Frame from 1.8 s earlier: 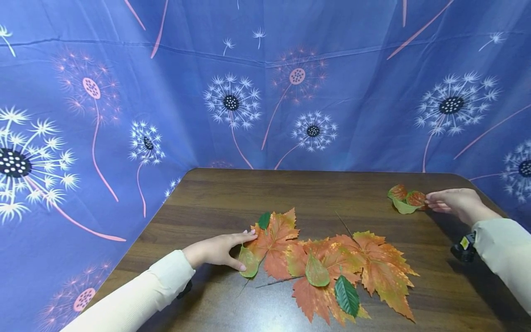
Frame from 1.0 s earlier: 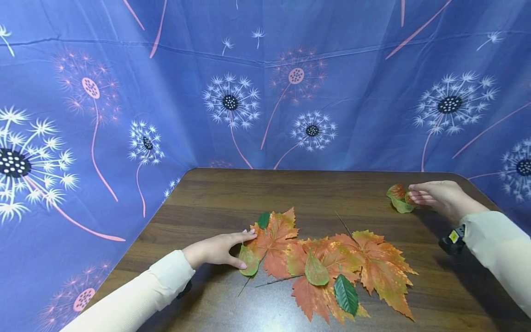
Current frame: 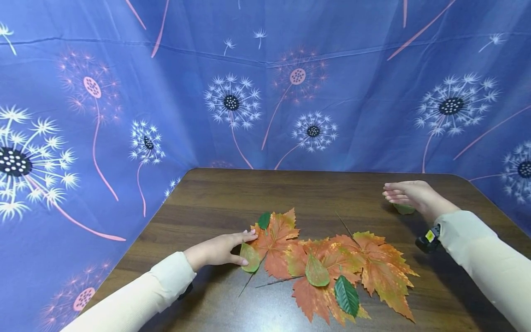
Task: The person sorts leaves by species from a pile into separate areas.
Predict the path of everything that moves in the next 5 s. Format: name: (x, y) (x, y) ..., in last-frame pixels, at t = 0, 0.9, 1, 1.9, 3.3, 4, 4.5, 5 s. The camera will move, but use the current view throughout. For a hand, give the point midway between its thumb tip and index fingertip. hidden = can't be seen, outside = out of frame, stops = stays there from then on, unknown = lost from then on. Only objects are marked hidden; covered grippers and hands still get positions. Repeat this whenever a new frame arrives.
right hand: (392, 188) (368, 194) (365, 195) (339, 197) (284, 211) (264, 225) (251, 239) (255, 249)

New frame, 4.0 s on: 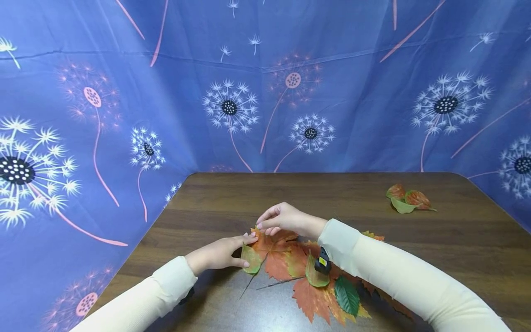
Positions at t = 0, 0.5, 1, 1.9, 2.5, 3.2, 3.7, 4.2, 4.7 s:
small yellow-green leaf: (251, 259) (251, 259) (251, 259) (252, 262) (258, 249) (276, 226) (288, 220) (306, 210) (314, 202)
right hand: (263, 227) (250, 241) (255, 251) (258, 252) (264, 239) (282, 220) (296, 213) (314, 205) (322, 198)

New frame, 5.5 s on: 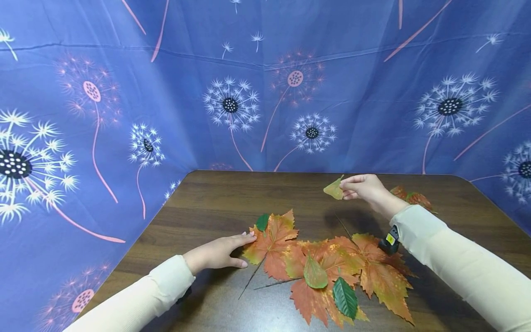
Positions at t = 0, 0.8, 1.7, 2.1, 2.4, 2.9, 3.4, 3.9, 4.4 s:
small yellow-green leaf: (334, 190) (352, 190) (369, 184) (380, 187) (383, 191) (383, 195) (383, 197) (380, 197) (379, 197)
right hand: (346, 186) (365, 186) (384, 180) (397, 185) (401, 191) (403, 197) (406, 200) (406, 198) (400, 198)

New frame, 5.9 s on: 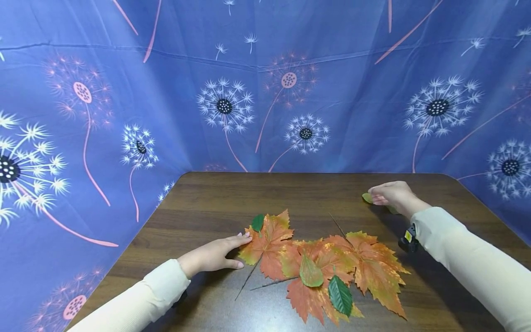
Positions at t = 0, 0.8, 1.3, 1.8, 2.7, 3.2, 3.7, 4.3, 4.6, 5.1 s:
right hand: (377, 193) (354, 197) (345, 201) (338, 207) (317, 228) (310, 242) (310, 257) (311, 259) (309, 258) (310, 253)

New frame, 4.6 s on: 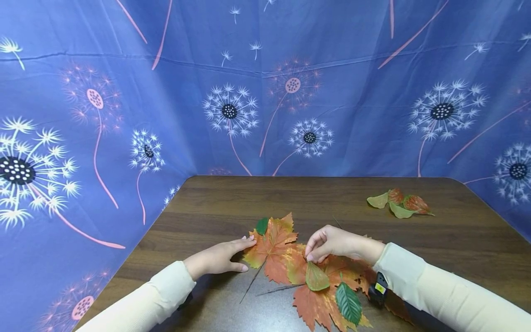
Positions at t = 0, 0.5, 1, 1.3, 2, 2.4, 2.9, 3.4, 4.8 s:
small yellow-green leaf: (316, 277) (311, 272) (314, 261) (318, 255) (323, 238) (332, 232) (341, 231) (350, 226) (378, 218)
right hand: (313, 261) (314, 256) (319, 246) (322, 240) (334, 228) (345, 222) (355, 222) (365, 217) (398, 215)

